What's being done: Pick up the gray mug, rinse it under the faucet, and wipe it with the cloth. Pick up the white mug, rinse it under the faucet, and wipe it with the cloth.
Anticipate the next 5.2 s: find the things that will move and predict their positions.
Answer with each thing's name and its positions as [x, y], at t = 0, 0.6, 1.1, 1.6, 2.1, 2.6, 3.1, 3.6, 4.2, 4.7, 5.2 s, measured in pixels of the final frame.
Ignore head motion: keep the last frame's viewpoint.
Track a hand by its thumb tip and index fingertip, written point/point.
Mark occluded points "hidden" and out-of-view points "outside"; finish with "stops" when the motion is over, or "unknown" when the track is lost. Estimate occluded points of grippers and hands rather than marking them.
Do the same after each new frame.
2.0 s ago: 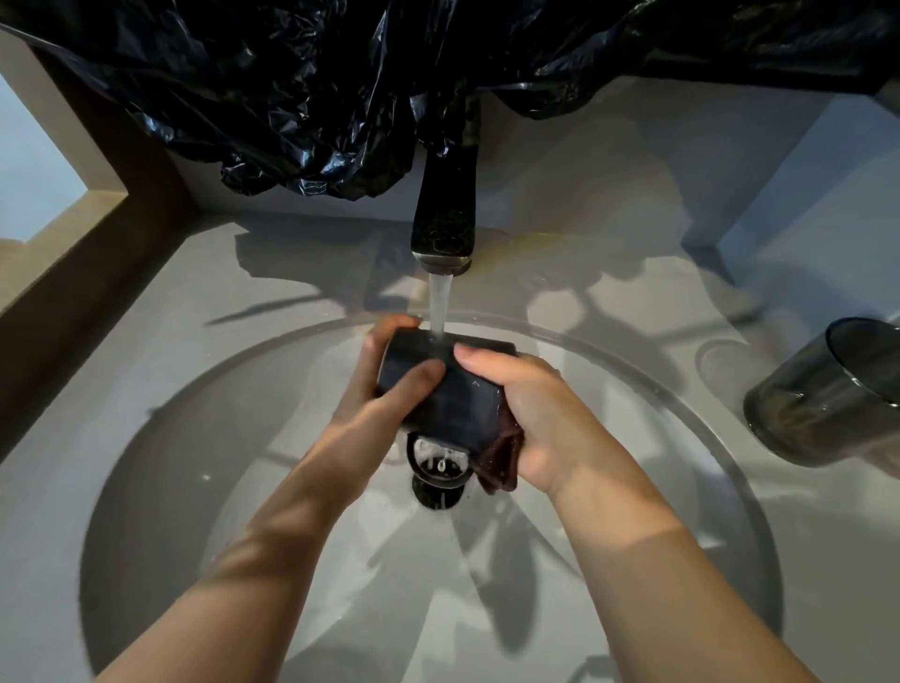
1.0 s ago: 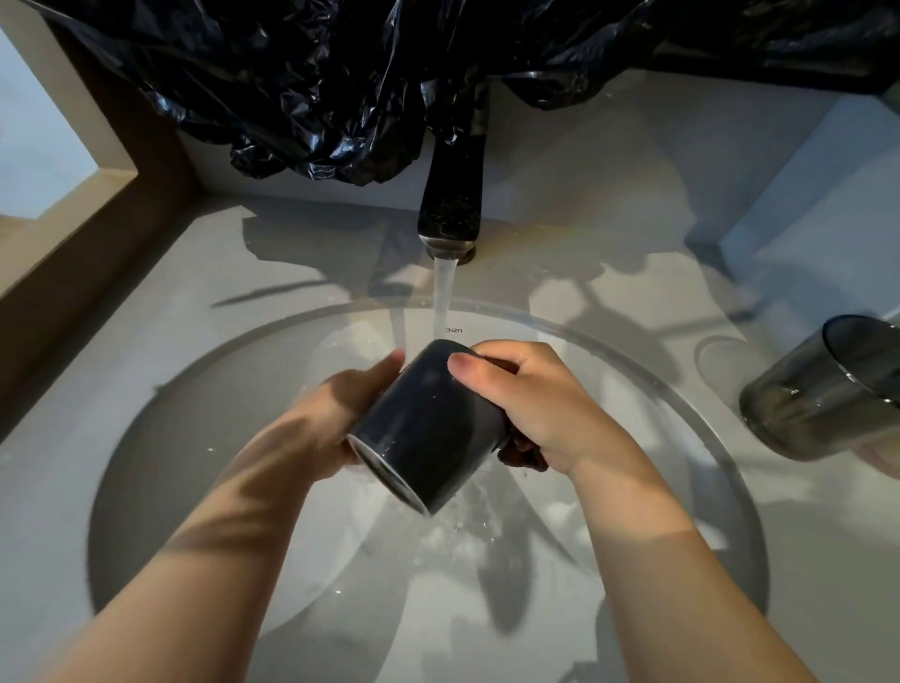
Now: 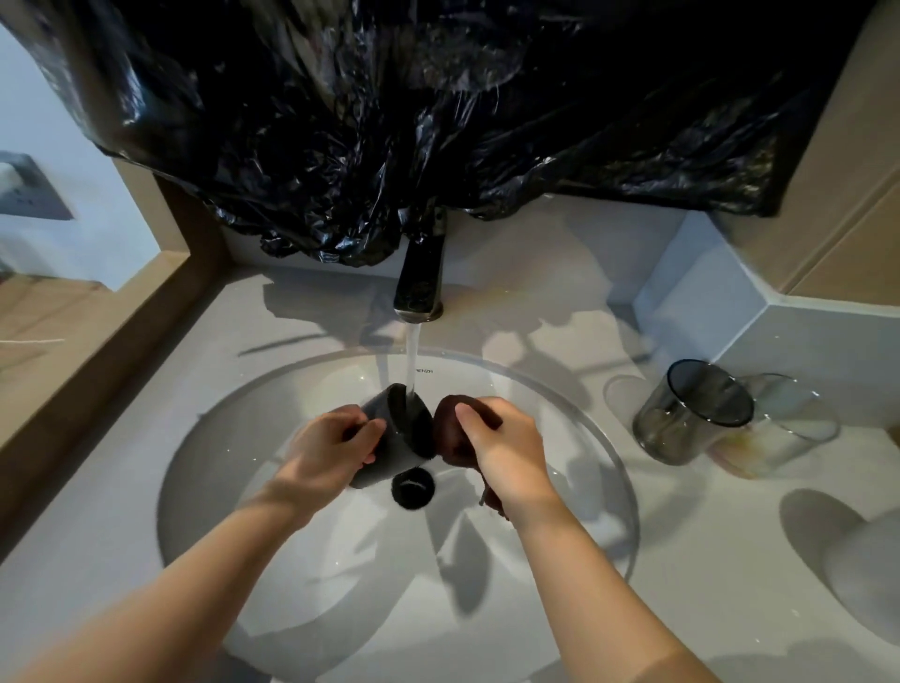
dark gray mug: [390, 437] [375, 429] [384, 437] [406, 472] [583, 496] [734, 551] [743, 539] [737, 532] stops
white mug: [868, 575] [868, 575] [868, 575] [868, 575] [868, 575] [868, 575] [868, 575] [868, 575] [868, 575] outside [876, 339]
dark brown cloth: [458, 431] [455, 469] [467, 469] [495, 506] [681, 557] [854, 646] outside outside outside outside outside
left hand: [377, 419]/[369, 449] [378, 465]/[366, 466] [393, 472]/[376, 473] [372, 430]/[352, 464] [535, 442]/[518, 505] [668, 509]/[684, 587] [680, 514]/[703, 553] outside outside outside outside
right hand: [460, 401]/[454, 411] [447, 439]/[448, 444] [465, 440]/[463, 440] [516, 443]/[506, 452] [725, 481]/[704, 474] [898, 562]/[887, 563] outside outside outside outside outside

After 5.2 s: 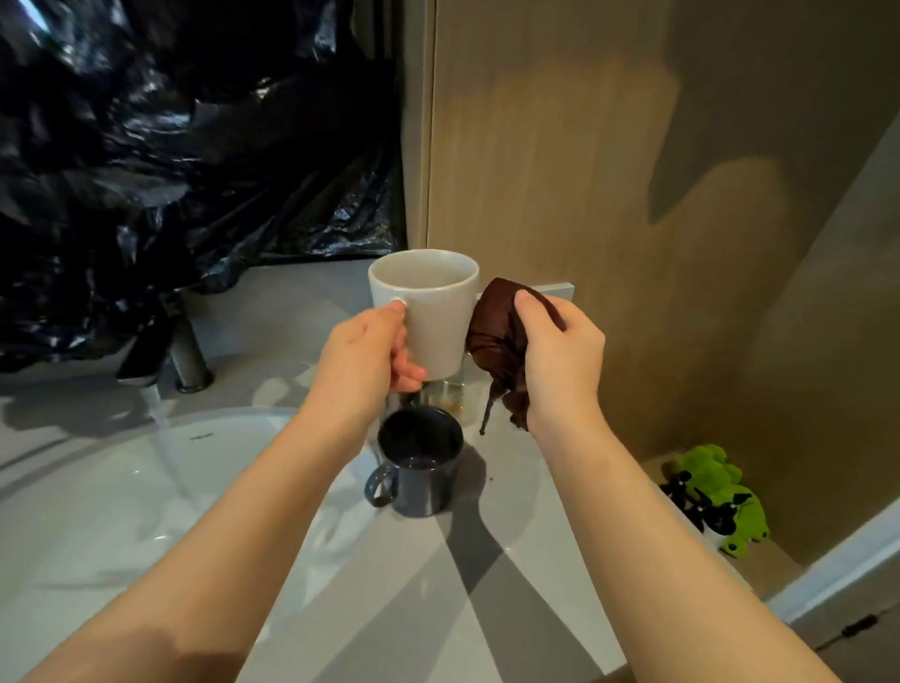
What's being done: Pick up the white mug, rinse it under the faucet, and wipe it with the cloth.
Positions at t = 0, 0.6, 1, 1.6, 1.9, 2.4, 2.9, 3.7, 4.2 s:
white mug: [426, 310] [122, 437] [115, 484] [141, 501] [126, 511] [175, 473] [181, 481] [165, 478] [192, 477]
dark brown cloth: [501, 346] [194, 424] [214, 472] [240, 485] [239, 488] [259, 482] [261, 485] [183, 479] [206, 485]
left hand: [391, 300]/[395, 346] [55, 429]/[28, 481] [80, 476]/[59, 523] [109, 502]/[96, 538] [112, 514]/[100, 539] [167, 478]/[158, 502] [134, 480]/[124, 480] [136, 462]/[129, 476] [162, 454]/[158, 471]
right hand: [522, 286]/[519, 290] [200, 371]/[195, 381] [224, 428]/[219, 432] [248, 446]/[240, 454] [248, 451]/[241, 455] [266, 445]/[257, 451] [268, 449]/[258, 457] [177, 449]/[165, 430] [201, 435]/[209, 412]

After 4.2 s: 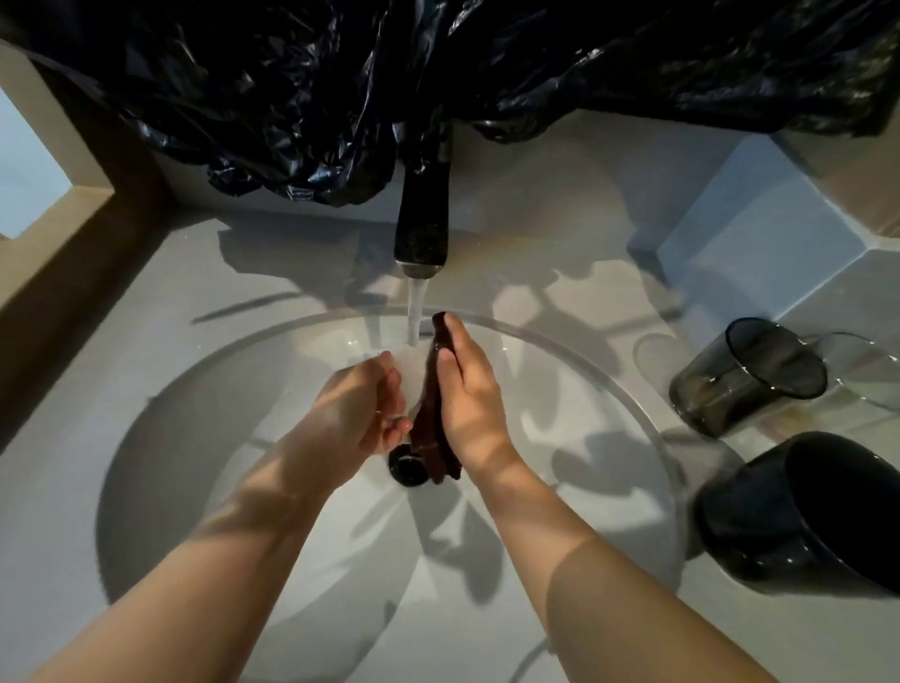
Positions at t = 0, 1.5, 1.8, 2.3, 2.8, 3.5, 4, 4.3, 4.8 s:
white mug: [411, 387] [402, 386] [405, 389] [415, 402] [412, 400] [417, 387] [384, 393] [397, 393] [374, 395]
dark brown cloth: [432, 408] [417, 426] [422, 436] [443, 448] [437, 447] [438, 443] [399, 444] [415, 449] [392, 412]
left hand: [390, 355]/[394, 384] [375, 359]/[370, 395] [393, 359]/[373, 398] [403, 355]/[367, 396] [379, 379]/[381, 373] [390, 339]/[402, 332] [367, 343]/[377, 334] [389, 348]/[395, 334] [362, 343]/[375, 329]
right hand: [438, 345]/[442, 310] [435, 350]/[437, 309] [421, 336]/[418, 323] [453, 335]/[400, 374] [435, 367]/[411, 383] [461, 329]/[431, 349] [382, 366]/[361, 333] [407, 341]/[395, 308] [397, 351]/[394, 310]

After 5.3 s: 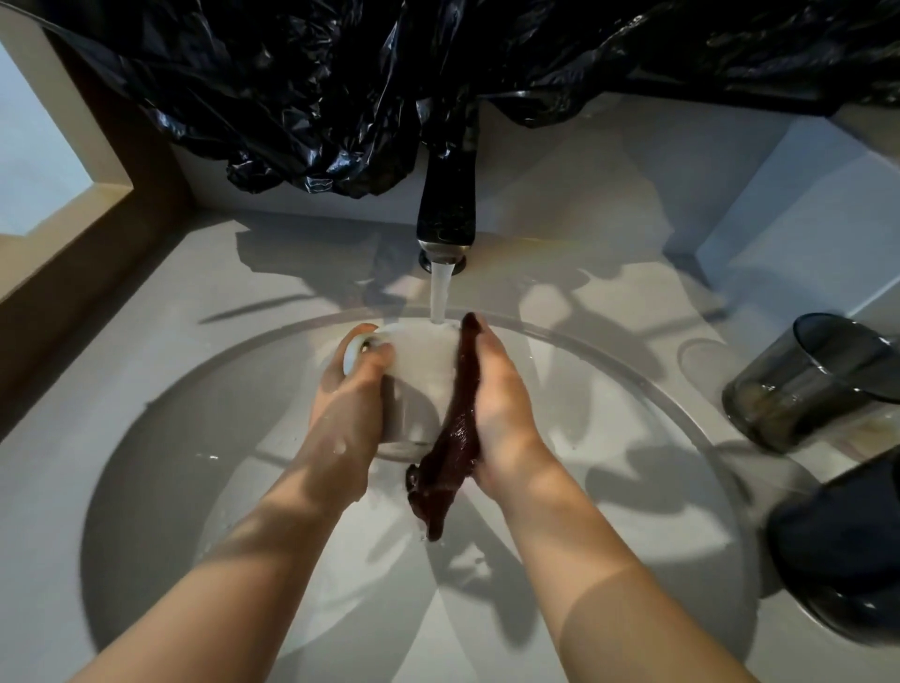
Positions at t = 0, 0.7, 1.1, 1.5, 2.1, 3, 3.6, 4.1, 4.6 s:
white mug: [419, 389] [393, 404] [416, 370] [420, 376] [429, 377] [423, 393] [375, 379] [409, 373] [422, 401]
dark brown cloth: [450, 439] [420, 424] [449, 445] [462, 434] [458, 462] [477, 460] [414, 420] [463, 464] [475, 458]
left hand: [392, 334]/[390, 324] [383, 342]/[405, 346] [363, 320]/[373, 315] [408, 332]/[395, 327] [399, 320]/[409, 324] [388, 326]/[457, 363] [391, 317]/[432, 332] [387, 306]/[406, 329] [460, 402]/[404, 325]
right hand: [457, 315]/[432, 324] [413, 344]/[422, 301] [482, 322]/[423, 335] [477, 315]/[430, 318] [486, 325]/[428, 334] [475, 313]/[421, 341] [385, 358]/[398, 295] [469, 330]/[449, 345] [458, 351]/[459, 357]

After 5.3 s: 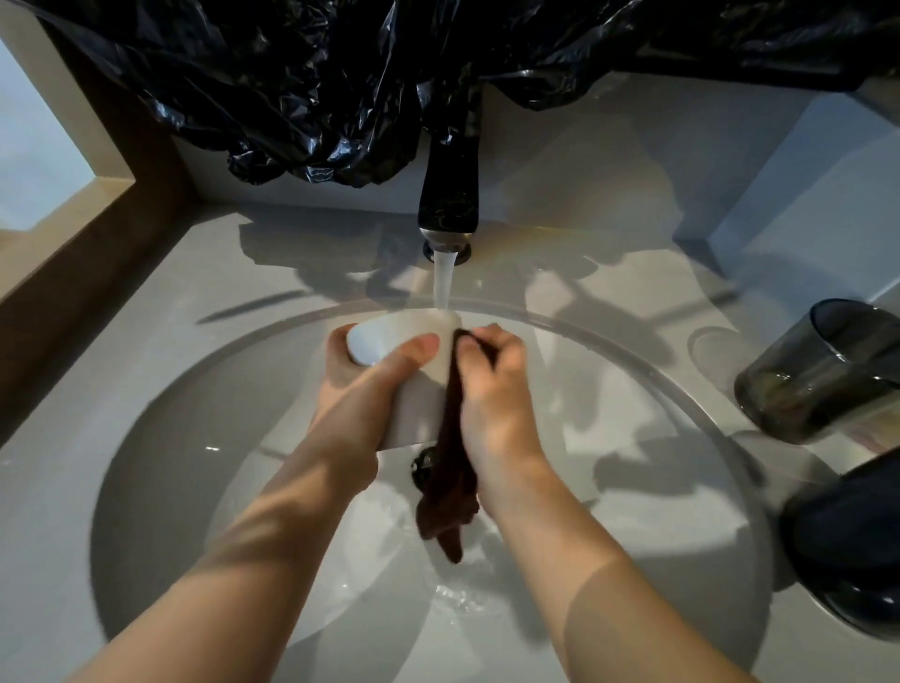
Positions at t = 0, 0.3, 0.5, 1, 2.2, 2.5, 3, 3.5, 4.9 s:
white mug: [408, 377] [418, 394] [406, 368] [408, 374] [405, 395] [392, 379] [404, 361] [426, 381] [420, 377]
dark brown cloth: [450, 465] [480, 435] [456, 440] [464, 425] [466, 415] [431, 369] [442, 411] [481, 407] [472, 393]
left hand: [445, 339]/[393, 325] [436, 358]/[402, 327] [430, 337]/[386, 313] [419, 336]/[384, 317] [409, 357]/[412, 339] [392, 328]/[396, 343] [387, 323]/[405, 337] [424, 363]/[428, 335] [429, 311]/[388, 315]
right hand: [457, 329]/[467, 330] [487, 315]/[474, 326] [469, 317]/[474, 334] [462, 324]/[450, 339] [472, 296]/[480, 295] [423, 324]/[407, 305] [469, 312]/[416, 341] [476, 309]/[443, 340] [486, 314]/[477, 326]

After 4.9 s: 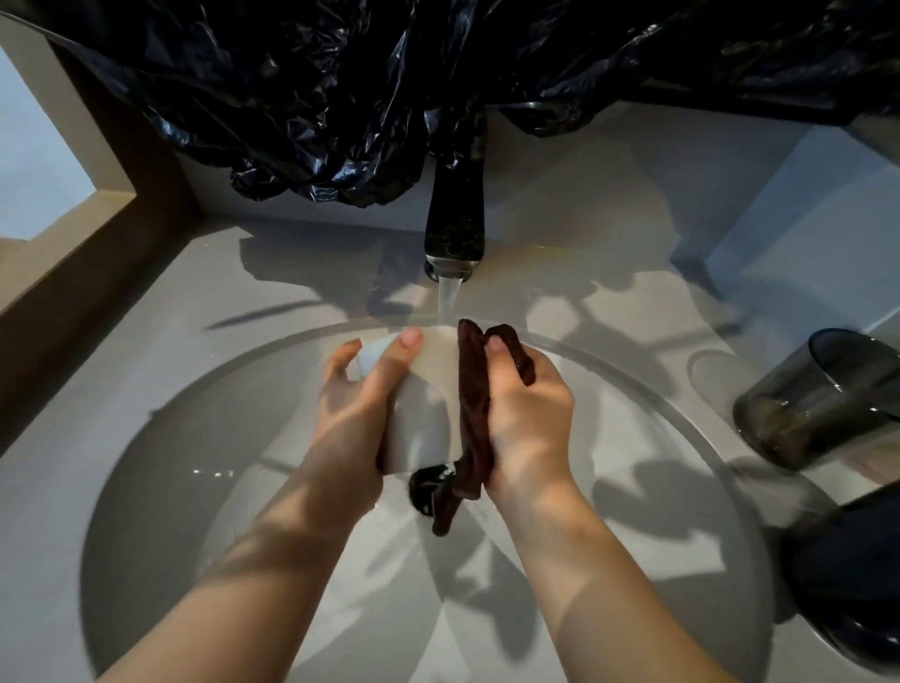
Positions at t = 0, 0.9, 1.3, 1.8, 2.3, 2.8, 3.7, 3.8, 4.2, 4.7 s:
white mug: [420, 399] [417, 398] [396, 387] [387, 379] [408, 396] [414, 414] [435, 401] [438, 395] [435, 391] [423, 393]
dark brown cloth: [472, 415] [481, 454] [442, 461] [464, 413] [480, 369] [475, 406] [463, 506] [467, 500] [469, 495] [456, 505]
left hand: [433, 336]/[389, 335] [406, 379]/[419, 366] [394, 346]/[426, 368] [358, 328]/[405, 372] [393, 343]/[420, 376] [404, 347]/[426, 376] [417, 343]/[421, 324] [414, 345]/[423, 314] [433, 335]/[421, 318] [401, 331]/[421, 336]
right hand: [487, 336]/[479, 348] [435, 371]/[438, 365] [378, 425]/[408, 370] [434, 435]/[414, 375] [434, 455]/[414, 429] [384, 500]/[375, 427] [415, 423]/[396, 379] [436, 406]/[401, 360] [405, 440]/[401, 377] [395, 455]/[402, 396]

